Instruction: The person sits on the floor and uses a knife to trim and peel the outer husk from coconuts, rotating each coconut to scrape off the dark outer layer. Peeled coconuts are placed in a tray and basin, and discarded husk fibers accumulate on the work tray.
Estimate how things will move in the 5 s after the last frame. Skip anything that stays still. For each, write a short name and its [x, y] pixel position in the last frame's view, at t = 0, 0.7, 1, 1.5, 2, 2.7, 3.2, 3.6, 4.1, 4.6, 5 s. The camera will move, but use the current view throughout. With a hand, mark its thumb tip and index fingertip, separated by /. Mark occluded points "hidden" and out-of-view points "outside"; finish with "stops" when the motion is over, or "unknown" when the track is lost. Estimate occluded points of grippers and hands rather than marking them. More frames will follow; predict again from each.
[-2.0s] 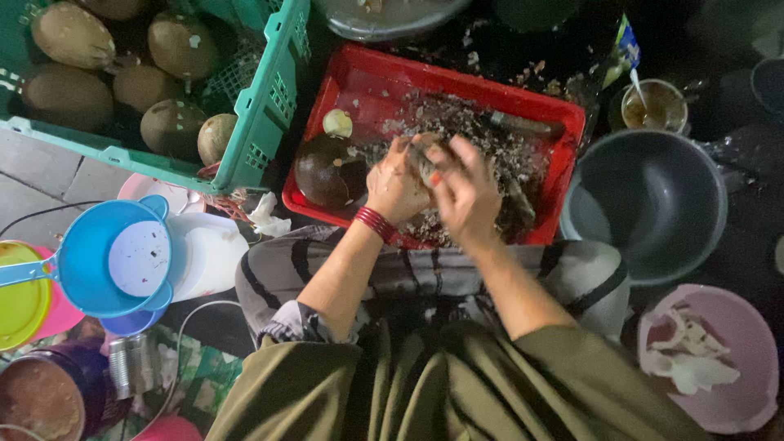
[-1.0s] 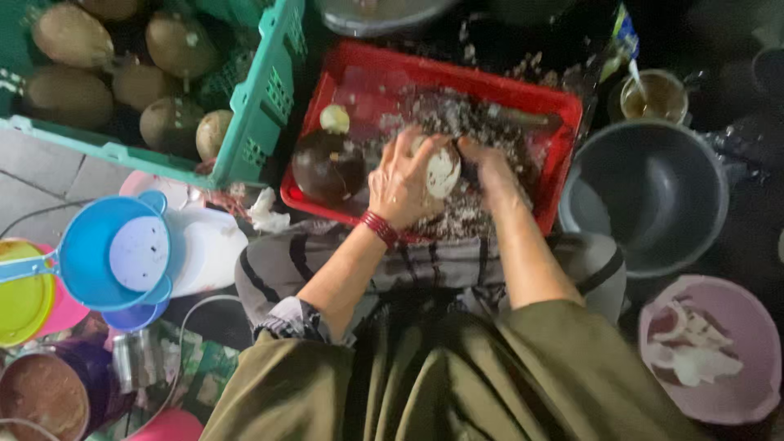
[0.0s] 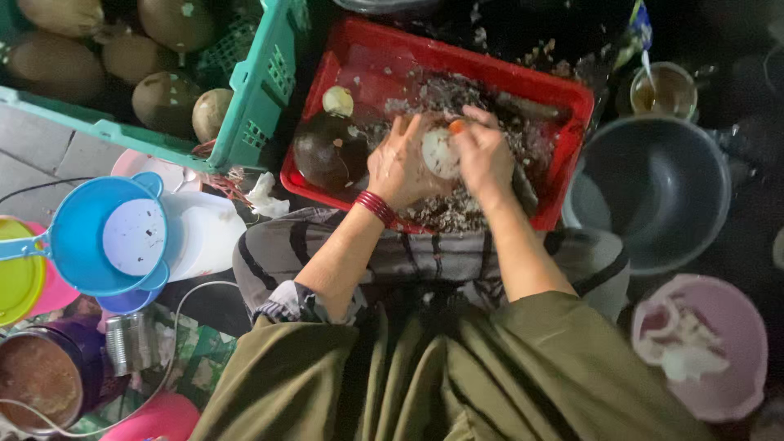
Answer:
small metal scraping knife: hidden hidden hidden hidden hidden [469, 129] hidden hidden hidden hidden [428, 137]
left hand: [446, 191]/[432, 121] [453, 188]/[434, 118] [448, 187]/[438, 115] [439, 190]/[437, 118] [444, 187]/[425, 118] [436, 193]/[445, 126] [442, 188]/[429, 118] [442, 195]/[440, 123] [445, 188]/[433, 116] [445, 184]/[436, 120] [447, 171]/[426, 125]
right hand: [454, 133]/[449, 145] [469, 134]/[457, 137] [461, 129]/[443, 146] [466, 127]/[457, 124] [455, 137]/[452, 144] [468, 124]/[468, 123] [457, 122]/[450, 121] [469, 127]/[460, 137] [460, 140]/[452, 152] [451, 140]/[447, 141] [438, 149]/[441, 135]

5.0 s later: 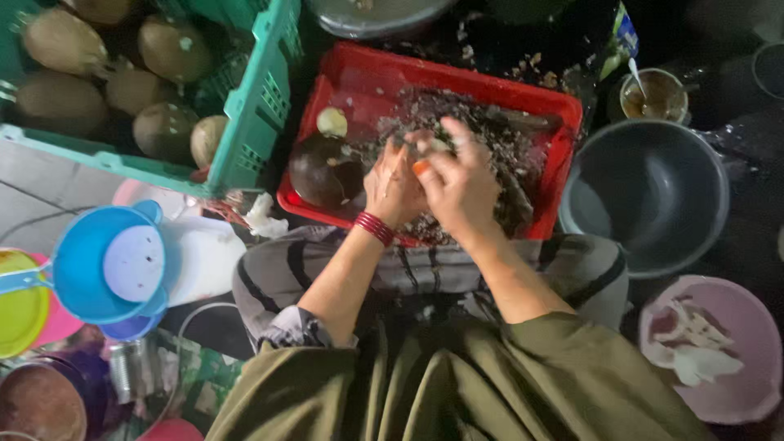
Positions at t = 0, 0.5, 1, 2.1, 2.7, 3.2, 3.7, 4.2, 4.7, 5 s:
small metal scraping knife: [423, 152] [441, 141] [443, 128] [443, 144] [475, 126] [468, 124] [461, 122] [458, 127] stops
left hand: [443, 184]/[420, 139] [448, 204]/[424, 134] [441, 210]/[414, 130] [444, 187]/[424, 133] [444, 198]/[417, 120] [451, 191]/[429, 129] [448, 190]/[424, 127] [430, 187]/[416, 124] [408, 144]/[401, 143] [403, 159]/[389, 129]
right hand: [432, 163]/[435, 148] [450, 152]/[449, 142] [441, 136]/[436, 147] [440, 156]/[444, 142] [480, 136]/[465, 134] [447, 151]/[445, 146] [464, 147]/[455, 143] [466, 140]/[460, 136] [466, 147]/[456, 148] [465, 149]/[454, 144]

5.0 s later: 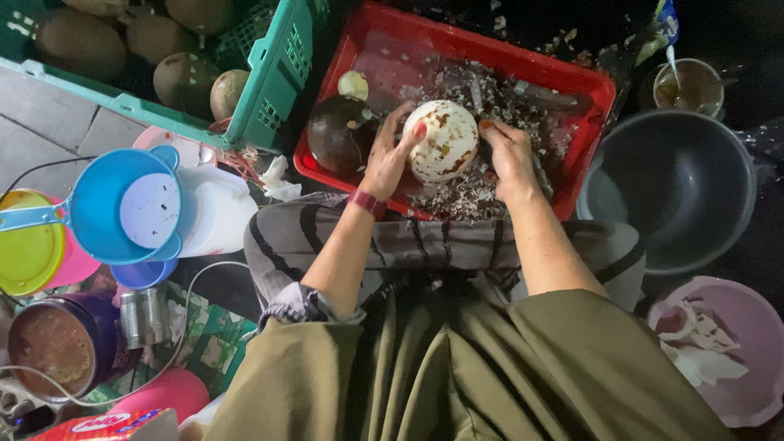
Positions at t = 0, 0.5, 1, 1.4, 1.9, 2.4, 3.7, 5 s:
peeled white coconut: [441, 140] [444, 140] [440, 140] [440, 134] [454, 138] outside outside outside
small metal scraping knife: [478, 104] [483, 105] [480, 103] [475, 124] [497, 94] [517, 94] [494, 113] outside
left hand: [422, 132]/[409, 100] [452, 186]/[438, 105] [442, 192]/[425, 103] [459, 174]/[419, 95] [409, 137]/[458, 117] outside outside outside
right hand: [485, 127]/[474, 122] [487, 129]/[480, 122] [487, 128]/[478, 127] [483, 139]/[475, 125] [512, 117]/[503, 108] [518, 110]/[512, 109] [494, 128]/[496, 124] [468, 22]/[461, 22]

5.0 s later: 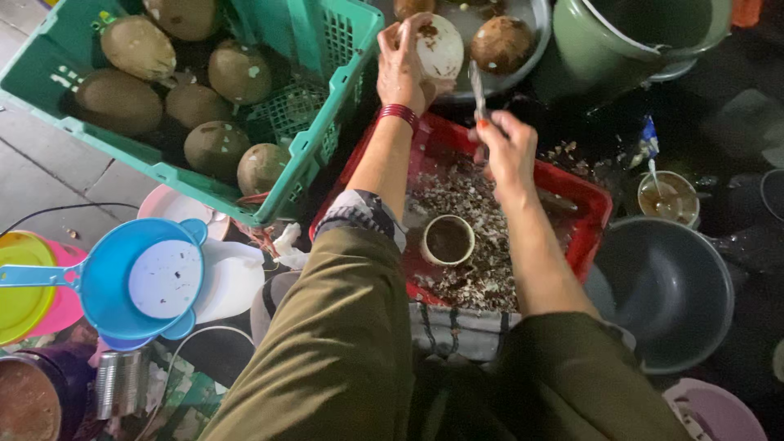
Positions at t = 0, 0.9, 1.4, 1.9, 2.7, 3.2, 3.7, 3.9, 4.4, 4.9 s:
peeled white coconut: [432, 49] [440, 19] [450, 41] [461, 224] [456, 220] [459, 221] [456, 219] [458, 221] [460, 218] [464, 225]
small metal scraping knife: [479, 104] [491, 91] [497, 123] [494, 199] [492, 198] [491, 198] [474, 206] [454, 206] [446, 216] [497, 196]
left hand: [445, 88]/[425, 17] [443, 52]/[424, 18] [452, 75]/[441, 13] [465, 268]/[463, 188] [467, 244]/[458, 189] [465, 258]/[458, 188] [465, 254]/[455, 190] [468, 257]/[449, 187] [471, 249]/[463, 182] [473, 252]/[461, 196]
right hand: [484, 125]/[477, 124] [489, 100]/[484, 103] [496, 130]/[490, 126] [498, 219]/[494, 212] [478, 225]/[473, 209] [493, 212]/[492, 199] [473, 223]/[473, 205] [468, 227]/[471, 208] [466, 234]/[469, 215] [483, 216]/[487, 203]

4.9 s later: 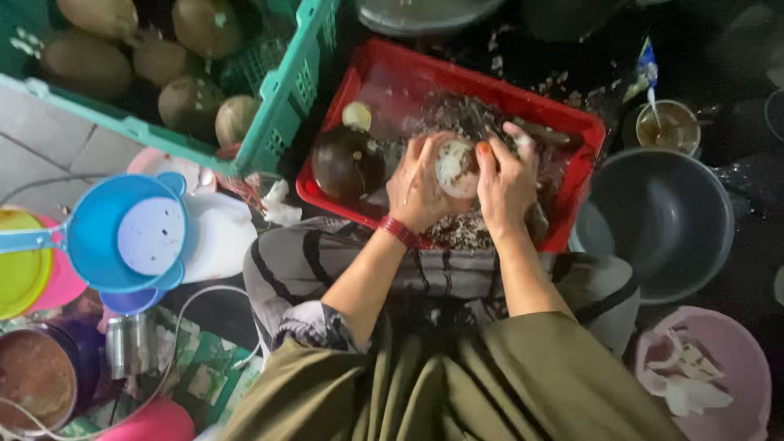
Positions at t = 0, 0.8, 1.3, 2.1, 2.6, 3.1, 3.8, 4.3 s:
peeled white coconut: [453, 168] [448, 162] [454, 168] [455, 170] [452, 168] [453, 168] [382, 141] [402, 135]
small metal scraping knife: [486, 135] [436, 156] [481, 143] [489, 145] [494, 146] [491, 137] hidden hidden
left hand: [465, 195]/[449, 137] [466, 192]/[445, 133] [467, 194]/[449, 136] [469, 202]/[453, 136] [457, 202]/[444, 133] [460, 205]/[443, 136] [327, 145]/[376, 120] [360, 134]/[408, 118]
right hand: [473, 158]/[477, 144] [462, 174]/[461, 152] [476, 160]/[473, 161] [466, 152]/[470, 138] [494, 152]/[488, 148] [486, 156]/[482, 158] [537, 146]/[531, 145] [540, 172]/[551, 177]

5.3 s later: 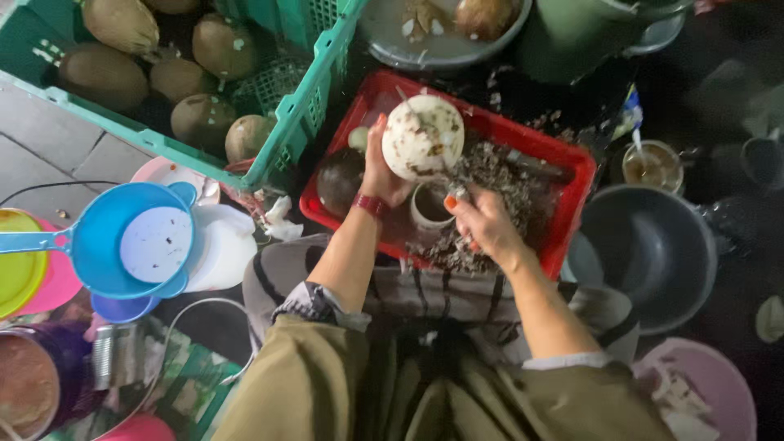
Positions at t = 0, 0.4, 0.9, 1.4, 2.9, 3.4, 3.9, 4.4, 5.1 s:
peeled white coconut: [423, 138] [426, 131] [399, 131] [409, 141] [405, 118] [423, 138] [430, 142] [449, 156] [454, 171]
large dark-bladed knife: [437, 149] [434, 125] [442, 132] [528, 126] [458, 136] [451, 131] [439, 138] hidden hidden
left hand: [377, 117]/[420, 111] [386, 120]/[415, 113] [350, 119]/[405, 108] [371, 111]/[408, 111] [354, 113]/[401, 99] [411, 157]/[407, 103] [416, 165]/[408, 110] [417, 154]/[431, 123] [455, 204]/[435, 136]
right hand: [452, 195]/[451, 204] [456, 183]/[465, 171] [465, 197]/[462, 204] [490, 212]/[477, 212] [480, 185]/[474, 202] [479, 192]/[477, 210] [462, 196]/[481, 186] [471, 208]/[497, 129] [463, 188]/[487, 142]

